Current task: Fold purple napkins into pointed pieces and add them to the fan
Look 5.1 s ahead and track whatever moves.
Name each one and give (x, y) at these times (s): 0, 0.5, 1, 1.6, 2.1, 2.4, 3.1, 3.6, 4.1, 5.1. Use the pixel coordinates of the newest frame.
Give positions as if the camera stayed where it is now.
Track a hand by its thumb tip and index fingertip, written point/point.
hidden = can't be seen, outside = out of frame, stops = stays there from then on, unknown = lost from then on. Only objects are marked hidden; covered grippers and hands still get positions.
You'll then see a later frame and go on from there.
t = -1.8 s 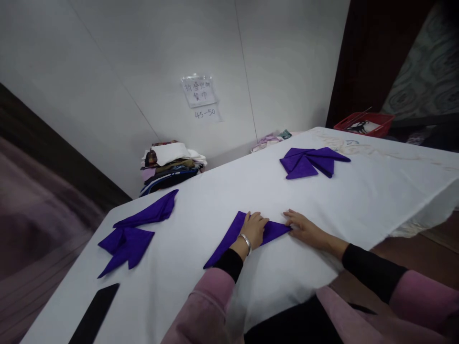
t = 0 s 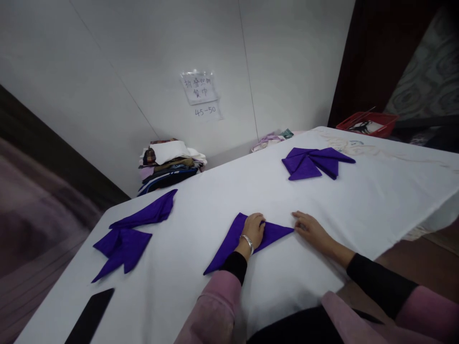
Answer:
left hand: (263, 224)/(267, 221) (263, 225)/(266, 221) (266, 226)/(267, 219) (259, 225)/(261, 210) (245, 231)/(241, 219) (254, 237)/(246, 222) (251, 238)/(248, 220) (224, 254)/(220, 243) (215, 273)/(214, 269) (209, 274)/(212, 273)
right hand: (297, 227)/(297, 230) (257, 259)/(254, 230) (281, 258)/(274, 233) (261, 254)/(257, 228) (262, 256)/(258, 231) (262, 256)/(259, 231) (238, 244)/(234, 223) (240, 240)/(239, 222) stops

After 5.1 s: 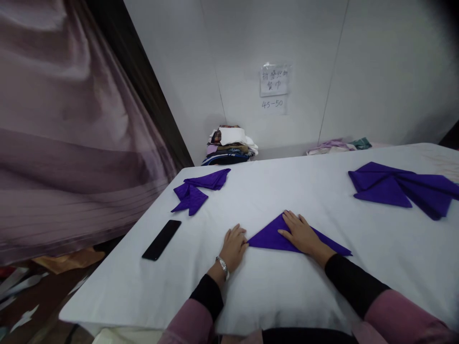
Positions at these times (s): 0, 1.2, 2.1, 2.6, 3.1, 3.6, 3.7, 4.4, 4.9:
left hand: (245, 244)/(247, 245) (292, 240)/(282, 219) (299, 243)/(287, 220) (297, 242)/(286, 220) (299, 243)/(286, 220) (297, 244)/(285, 221) (290, 245)/(277, 221) (246, 243)/(243, 235) (248, 248)/(249, 250)
right hand: (279, 231)/(280, 214) (281, 232)/(280, 215) (323, 222)/(322, 211) (296, 251)/(292, 226) (307, 247)/(302, 221) unknown

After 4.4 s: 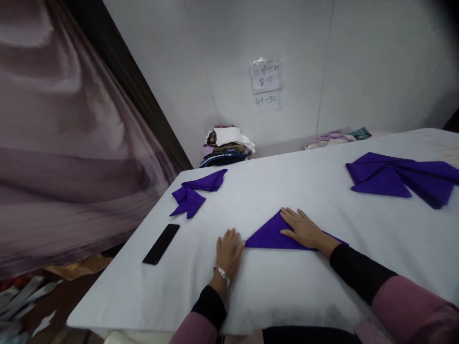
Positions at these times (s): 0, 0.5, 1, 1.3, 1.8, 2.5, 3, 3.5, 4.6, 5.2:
left hand: (243, 243)/(241, 236) (245, 249)/(247, 250) (245, 244)/(248, 242) (289, 231)/(284, 214) (291, 235)/(288, 216) unknown

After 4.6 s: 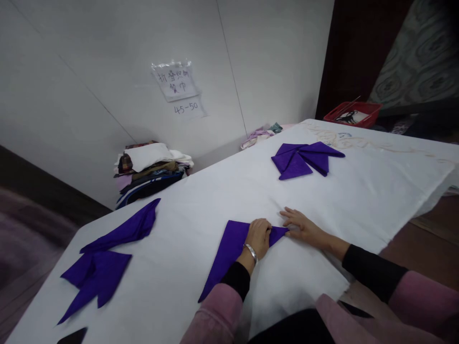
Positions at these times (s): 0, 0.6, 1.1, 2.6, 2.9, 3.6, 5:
purple cloth napkin: (240, 247) (239, 247) (239, 246) (239, 247) (239, 247) (241, 247) (252, 259)
left hand: (268, 231)/(273, 230) (267, 231)/(273, 229) (268, 229)/(271, 229) (267, 229)/(272, 229) (267, 228)/(272, 228) (249, 277)/(248, 254) (251, 321)/(254, 280)
right hand: (285, 235)/(284, 231) (285, 230)/(287, 235) (286, 230)/(289, 234) (273, 252)/(265, 232) (272, 260)/(268, 233) (278, 257)/(272, 234) (261, 300)/(243, 292)

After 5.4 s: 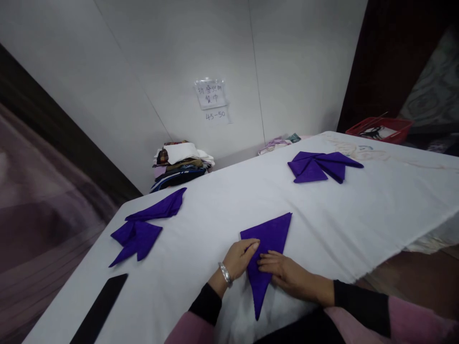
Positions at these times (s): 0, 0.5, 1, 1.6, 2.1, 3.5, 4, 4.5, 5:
purple cloth napkin: (266, 251) (274, 236) stops
left hand: (257, 243)/(262, 242) (258, 235)/(260, 232) (259, 234)/(262, 234) (259, 233)/(261, 233) (258, 233)/(259, 233) (258, 233)/(260, 234) (260, 233)/(262, 233) (260, 233)/(262, 232) (251, 230)/(252, 226)
right hand: (272, 277)/(256, 273) (280, 236)/(272, 235) (286, 224)/(288, 227) (295, 223)/(296, 223) (293, 219)/(294, 216) (291, 217)/(287, 215) (289, 213)/(288, 212) (289, 214)/(289, 214) (290, 216)/(294, 218)

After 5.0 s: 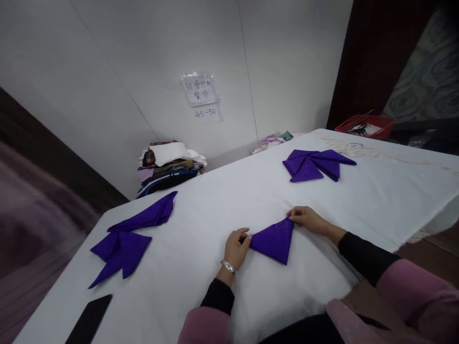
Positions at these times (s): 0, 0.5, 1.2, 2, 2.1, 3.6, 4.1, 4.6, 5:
left hand: (250, 236)/(250, 230) (246, 239)/(248, 233) (250, 239)/(252, 236) (242, 248)/(246, 244) (241, 248)/(246, 245) (277, 216)/(276, 218) (272, 213)/(270, 219) stops
right hand: (289, 219)/(293, 220) (288, 217)/(290, 219) (287, 216)/(290, 218) (286, 213)/(288, 215) (285, 213)/(288, 215) (288, 216)/(288, 216) (285, 215)/(286, 216) (280, 215)/(283, 212) (284, 215)/(278, 212)

